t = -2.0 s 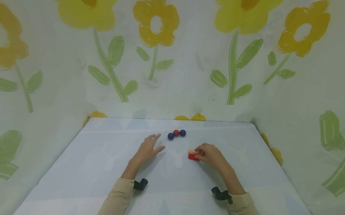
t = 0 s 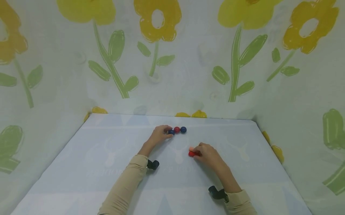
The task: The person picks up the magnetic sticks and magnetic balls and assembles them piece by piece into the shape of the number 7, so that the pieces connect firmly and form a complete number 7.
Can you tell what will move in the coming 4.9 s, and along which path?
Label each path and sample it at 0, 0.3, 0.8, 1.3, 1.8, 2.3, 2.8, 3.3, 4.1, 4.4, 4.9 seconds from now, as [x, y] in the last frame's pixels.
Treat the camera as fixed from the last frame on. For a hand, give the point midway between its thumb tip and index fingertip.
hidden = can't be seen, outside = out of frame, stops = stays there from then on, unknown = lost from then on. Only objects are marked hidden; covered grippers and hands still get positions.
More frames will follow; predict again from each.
dark blue magnetic ball: [171, 133] [172, 132] [172, 134] [171, 138] [172, 143] stops
short red magnetic stick: [194, 154] [194, 154] [194, 154] [194, 154] [194, 155] [193, 155] [193, 155] [193, 153] [190, 148] [190, 145] [187, 143]
left hand: [172, 133] [172, 133] [172, 135] [171, 139] [172, 144] stops
right hand: [193, 156] [193, 156] [193, 156] [193, 156] [193, 157] [192, 157] [192, 157] [191, 155] [189, 150] [188, 147] [185, 145]

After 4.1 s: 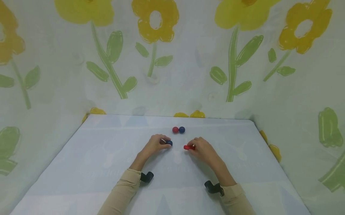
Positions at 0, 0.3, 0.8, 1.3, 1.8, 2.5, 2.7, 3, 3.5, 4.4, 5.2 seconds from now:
short red magnetic stick: [189, 148] [188, 145] [186, 143] [183, 143] [181, 143] [179, 143] stops
right hand: [187, 149] [186, 147] [183, 144] [181, 145] [179, 146] [176, 145] [176, 145] [176, 145] [178, 145] [186, 143] [187, 140]

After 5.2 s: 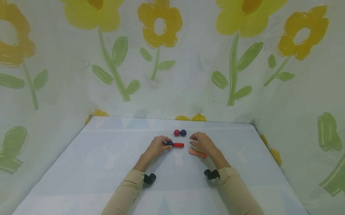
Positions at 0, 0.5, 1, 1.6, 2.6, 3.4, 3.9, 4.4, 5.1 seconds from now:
dark blue magnetic ball: [183, 133] [183, 133] [183, 133] [183, 133] [184, 132] [186, 133] [188, 135] [189, 138] [190, 142]
right hand: [189, 143] [186, 138] [184, 135] [180, 133] [181, 134] [183, 134] [184, 136] [186, 139] [187, 143]

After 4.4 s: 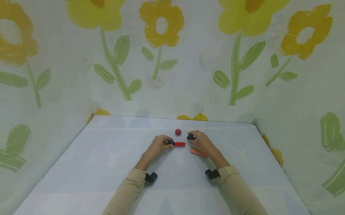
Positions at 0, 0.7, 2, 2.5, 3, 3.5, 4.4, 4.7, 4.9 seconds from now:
dark blue magnetic ball: [190, 137] [191, 141] [190, 145] stops
right hand: [187, 139] [188, 143] [186, 146] [186, 146] [186, 147] [186, 146] [188, 146] [190, 149] [191, 151]

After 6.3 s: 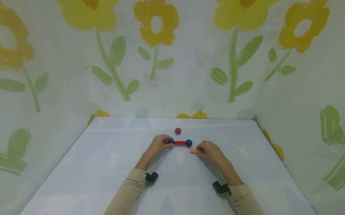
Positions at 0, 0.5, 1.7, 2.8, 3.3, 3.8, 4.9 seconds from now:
long orange magnetic stick: [197, 152] [198, 153] [196, 153] [190, 157] [190, 157] stops
right hand: [195, 153] [196, 154] [192, 152] [188, 155] [188, 154] [187, 154] [187, 151]

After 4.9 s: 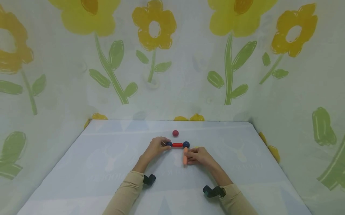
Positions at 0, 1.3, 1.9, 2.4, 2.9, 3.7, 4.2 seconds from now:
left hand: [170, 145] [168, 146] [168, 149] [172, 153] [181, 154] [186, 153] [185, 153]

